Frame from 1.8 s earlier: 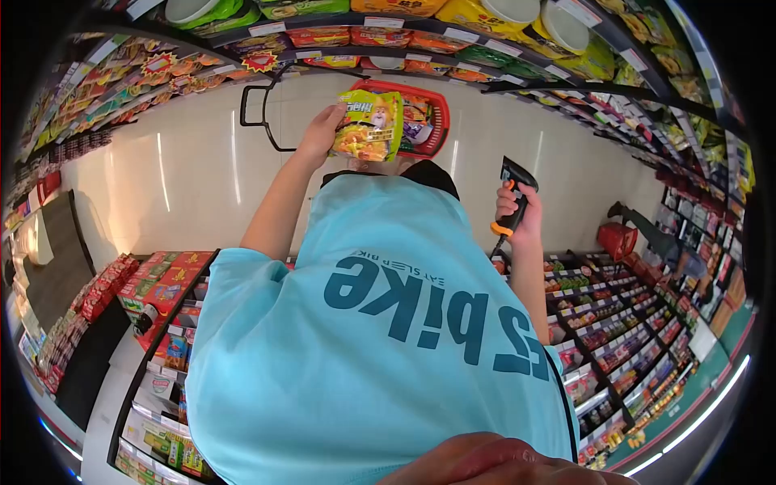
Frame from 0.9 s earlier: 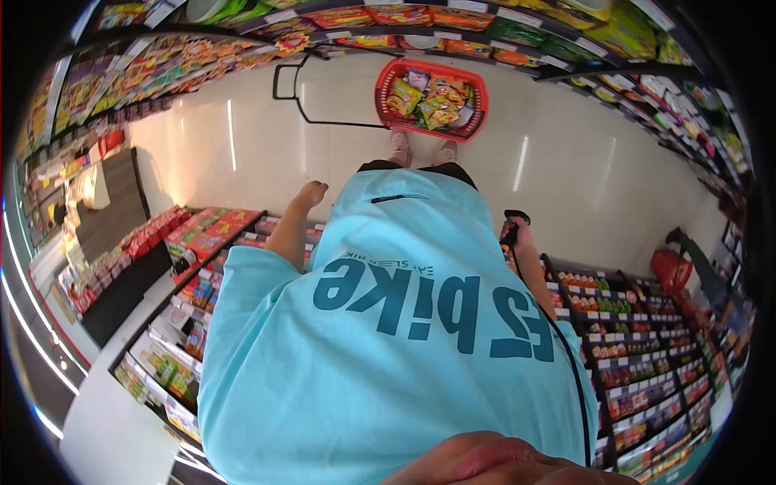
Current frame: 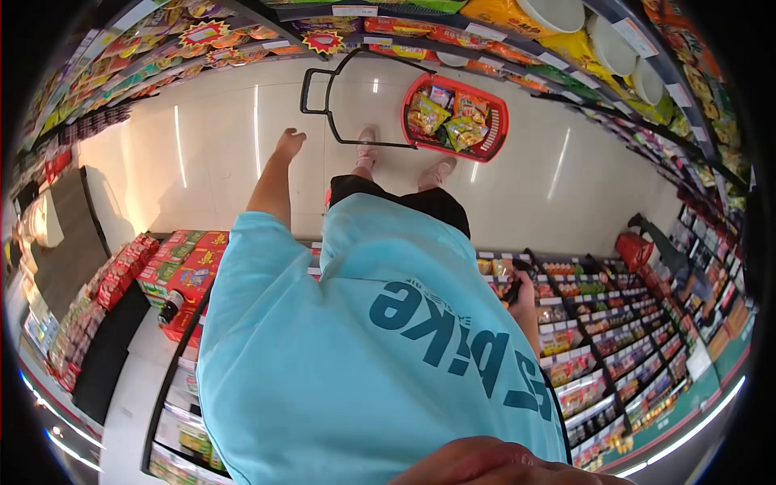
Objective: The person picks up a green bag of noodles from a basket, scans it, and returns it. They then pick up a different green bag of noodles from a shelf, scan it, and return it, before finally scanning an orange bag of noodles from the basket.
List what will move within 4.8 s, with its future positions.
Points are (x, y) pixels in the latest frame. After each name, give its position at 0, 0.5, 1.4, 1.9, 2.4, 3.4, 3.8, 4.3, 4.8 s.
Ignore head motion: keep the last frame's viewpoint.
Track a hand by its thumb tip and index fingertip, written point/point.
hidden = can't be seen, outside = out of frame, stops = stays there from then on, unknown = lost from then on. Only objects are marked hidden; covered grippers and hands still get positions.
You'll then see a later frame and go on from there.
red wheeled shopping basket: (455, 118) (455, 118) (451, 124) (408, 129) (344, 120) (235, 120) (250, 117) (302, 115) (340, 113)
black handheld barcode scanner: (517, 278) (483, 315) hidden hidden hidden hidden (237, 291) (263, 301) (310, 316)
left hand: (303, 134)/(296, 131) (302, 101)/(299, 101) (352, 151)/(350, 154) (294, 185)/(294, 183) (204, 154)/(205, 157) (124, 163)/(116, 163) (131, 162)/(123, 158) (167, 158)/(158, 150) (198, 141)/(189, 129)
right hand: (517, 271)/(515, 276) (480, 312)/(477, 317) (387, 317)/(390, 317) (337, 313)/(342, 312) (267, 258)/(276, 259) (238, 283)/(246, 286) (229, 293)/(236, 296) (252, 302)/(258, 303) (300, 315)/(301, 318)

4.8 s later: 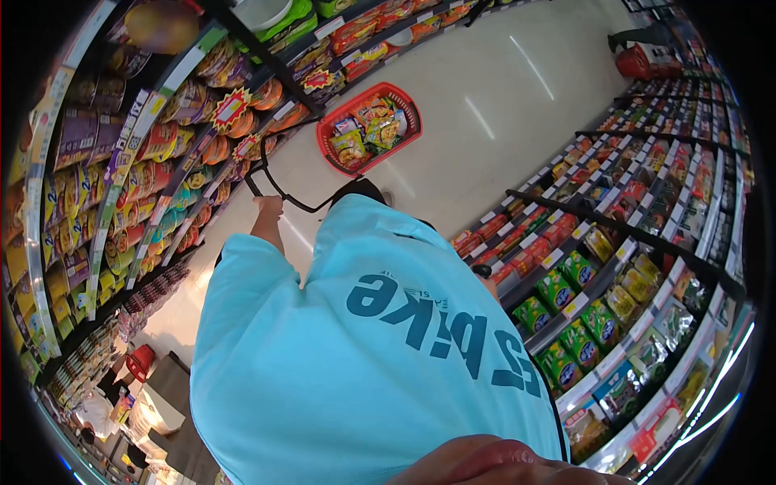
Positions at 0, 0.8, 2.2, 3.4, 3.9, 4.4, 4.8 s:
red wheeled shopping basket: (369, 130) (377, 120) (401, 117) (414, 100) (444, 79) (449, 74) (448, 71)
black handheld barcode scanner: (481, 270) (546, 167) (592, 104) (597, 119) (592, 118) (600, 119) (597, 110)
left hand: (278, 201)/(262, 200) (287, 140)/(292, 146) (409, 112)/(396, 115) (446, 87)/(435, 81) (452, 80)/(448, 72) (454, 68)/(454, 65) (450, 54)/(447, 54)
right hand: (473, 276)/(474, 283) (541, 173)/(540, 179) (590, 108)/(591, 113) (595, 124)/(597, 131) (590, 125)/(592, 130) (597, 122)/(600, 129) (595, 113)/(597, 119)

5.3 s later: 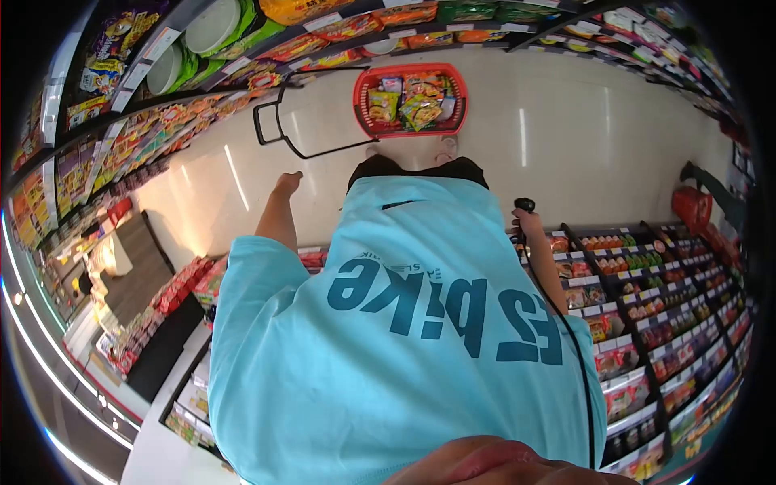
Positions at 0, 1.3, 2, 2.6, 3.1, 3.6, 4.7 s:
green noodle bag: (383, 105) (381, 101) (380, 98) (399, 91) (336, 92) (300, 125) (193, 178)
black handheld barcode scanner: (524, 210) (519, 220) (520, 228) (520, 183) (591, 144) (608, 366) hidden
left hand: (303, 174)/(290, 179) (395, 117)/(375, 108) (387, 107)/(370, 103) (385, 103)/(390, 98) (305, 142)/(335, 95) (270, 172)/(307, 118) (189, 212)/(193, 171)
right hand: (514, 210)/(514, 215) (514, 218)/(515, 222) (514, 227)/(513, 232) (515, 188)/(514, 189) (589, 181)/(561, 143) (639, 329)/(640, 314) unknown

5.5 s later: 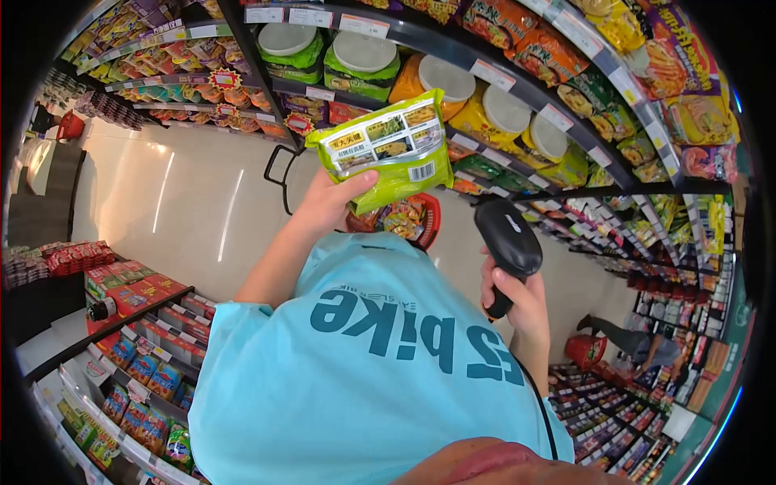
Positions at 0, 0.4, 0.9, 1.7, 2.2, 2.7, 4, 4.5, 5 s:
green noodle bag: (384, 153) (390, 173) (387, 178) (373, 179) (399, 175) (502, 187) (637, 165) (635, 159) (634, 159)
black handheld barcode scanner: (507, 245) (461, 249) (457, 253) (453, 256) (491, 247) (558, 239) (633, 255) stops
left hand: (371, 174)/(377, 146) (368, 166)/(378, 157) (359, 169)/(371, 163) (344, 174)/(355, 165) (371, 177)/(391, 169) (492, 191)/(495, 185) (638, 176)/(634, 154) (636, 165)/(633, 148) (636, 144)/(630, 145)
right hand: (494, 274)/(489, 252) (447, 285)/(450, 261) (441, 291)/(440, 263) (439, 293)/(435, 261) (479, 290)/(483, 236) (548, 273)/(547, 239) (633, 273)/(627, 251) stops

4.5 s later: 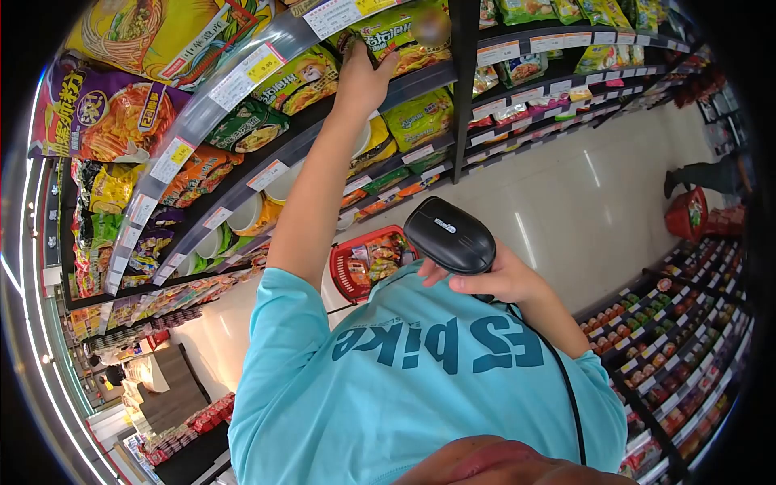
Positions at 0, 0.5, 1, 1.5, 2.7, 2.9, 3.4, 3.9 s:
green noodle bag: (400, 39) (401, 40) (400, 40) (399, 38) (380, 48) stops
black handheld barcode scanner: (450, 238) (447, 242) (449, 249) (449, 250) (464, 272) (447, 275) (410, 286) (286, 348)
left hand: (389, 55)/(367, 44) (351, 42)/(358, 48) (344, 56)/(338, 64) (385, 62)/(366, 59) (422, 178)/(400, 199) (446, 260)/(446, 266) (428, 303)/(434, 293) (315, 352)/(323, 344)
right hand: (452, 287)/(428, 246) (450, 291)/(428, 251) (452, 296)/(432, 262) (451, 297)/(433, 266) (470, 322)/(437, 259) (462, 328)/(413, 272) (436, 317)/(392, 304) (295, 367)/(297, 363)

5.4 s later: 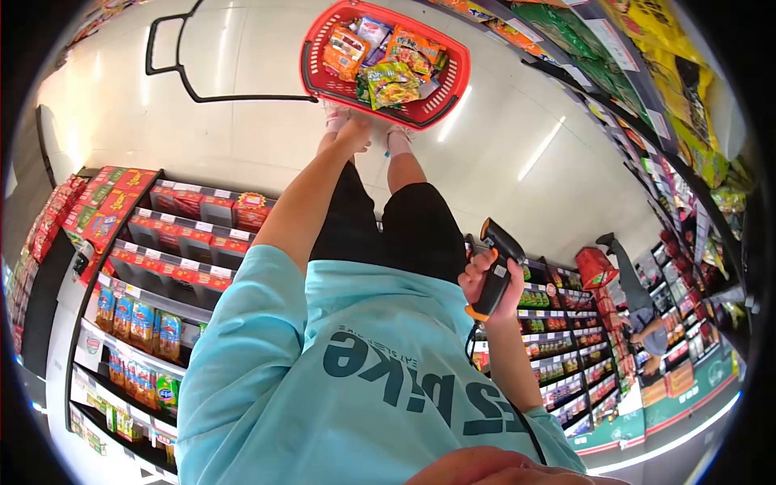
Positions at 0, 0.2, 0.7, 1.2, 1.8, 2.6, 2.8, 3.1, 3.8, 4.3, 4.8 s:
green noodle bag: (392, 85) (392, 85) (392, 82) (396, 87) (406, 102) outside outside outside outside outside outside
black handheld barcode scanner: (498, 261) (500, 257) (499, 255) (500, 264) (553, 355) outside hidden hidden outside outside outside
left hand: (366, 141)/(366, 139) (382, 112)/(375, 113) (383, 86)/(367, 92) (378, 83)/(373, 83) (345, 92)/(342, 96) unknown
right hand: (514, 261)/(496, 261) (514, 258)/(496, 257) (513, 258)/(493, 256) (513, 268)/(494, 264) (561, 374)/(537, 351) unknown

